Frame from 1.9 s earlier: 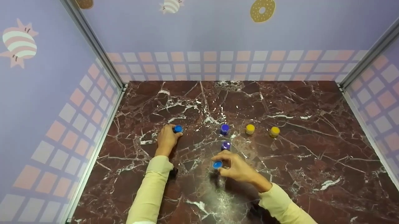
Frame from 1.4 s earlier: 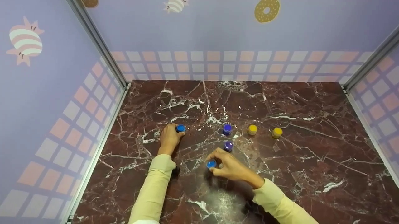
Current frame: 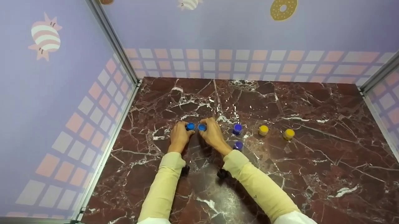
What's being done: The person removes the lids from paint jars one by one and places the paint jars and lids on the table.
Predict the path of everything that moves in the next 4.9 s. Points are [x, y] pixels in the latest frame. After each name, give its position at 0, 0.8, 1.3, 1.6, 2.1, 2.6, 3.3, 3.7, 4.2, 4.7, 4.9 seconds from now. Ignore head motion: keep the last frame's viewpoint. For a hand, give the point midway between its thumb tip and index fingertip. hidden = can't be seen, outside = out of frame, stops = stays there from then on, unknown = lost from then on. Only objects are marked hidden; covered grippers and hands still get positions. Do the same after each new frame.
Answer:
purple paint jar: [238, 147] [238, 147] [238, 147] [238, 147] [238, 147] [238, 147] [238, 146] [237, 148] [240, 156] [238, 167] [236, 170]
purple jar lid: [239, 145] [239, 145] [239, 145] [239, 145] [239, 145] [239, 145] [239, 144] [238, 146] [240, 154] [239, 165] [237, 168]
right hand: [199, 124] [198, 127] [198, 126] [198, 126] [204, 124] [229, 122] [231, 138] [232, 143] [236, 151] [234, 162] [232, 165]

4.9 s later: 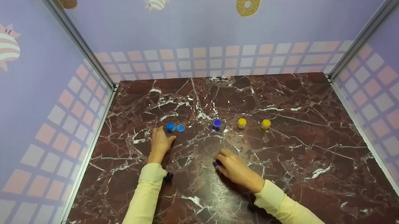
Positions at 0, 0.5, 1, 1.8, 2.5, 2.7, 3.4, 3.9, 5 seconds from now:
purple paint jar: [217, 164] [217, 167] [217, 167] [214, 169] stops
purple jar lid: [218, 162] [218, 166] [218, 165] [215, 168] [213, 167] [214, 168] [215, 168] [217, 168] [213, 169]
left hand: [167, 129] [184, 146] [208, 164] [214, 167] stops
right hand: [213, 160] [212, 163] [212, 163] [211, 165] [212, 166] [211, 167] [213, 171] [218, 153] [212, 168]

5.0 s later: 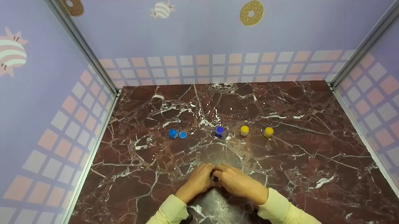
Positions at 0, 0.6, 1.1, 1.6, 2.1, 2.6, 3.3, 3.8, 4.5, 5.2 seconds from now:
right hand: [215, 176] [215, 178] [219, 163] [215, 171] [214, 174] [212, 176] [216, 177] [211, 174] [215, 169] [214, 173]

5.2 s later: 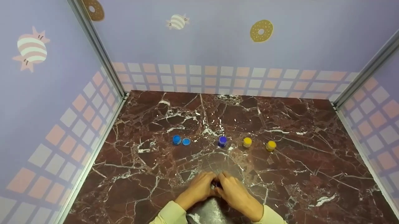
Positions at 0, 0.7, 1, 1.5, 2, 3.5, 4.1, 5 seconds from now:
right hand: [215, 182] [216, 187] [216, 187] [223, 172] [219, 178] [217, 185] [228, 166] [215, 180]

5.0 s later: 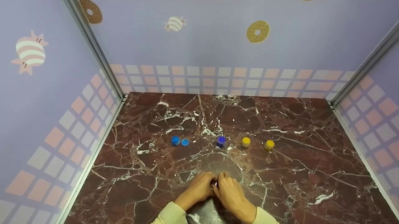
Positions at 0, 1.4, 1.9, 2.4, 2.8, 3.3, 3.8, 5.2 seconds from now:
purple paint jar: [215, 185] [215, 188] [218, 187] [218, 187] [216, 186] [208, 183] [197, 178] [168, 166]
purple jar lid: [216, 184] hidden [222, 181] [233, 174] [235, 174] [233, 172] [232, 172] [218, 172]
left hand: [213, 185] [216, 187] [217, 186] [217, 187] [216, 184] [210, 181] [198, 177] [169, 164]
right hand: [214, 180] [213, 187] [220, 176] [226, 172] [228, 172] [226, 171] [226, 170] [214, 172]

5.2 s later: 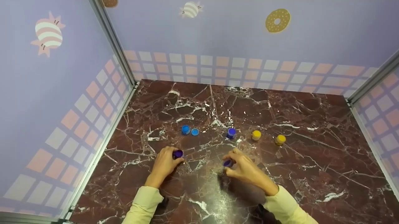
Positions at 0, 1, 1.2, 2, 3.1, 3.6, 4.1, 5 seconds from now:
purple jar lid: [228, 163] [198, 147] [197, 148] [192, 154] stops
left hand: [179, 152] [178, 152] [178, 152] [178, 152] [178, 152] [179, 152] [177, 151] [195, 144]
right hand: [223, 163] [194, 146] [193, 146] [189, 153] [188, 154] [191, 151] [204, 147] [227, 132]

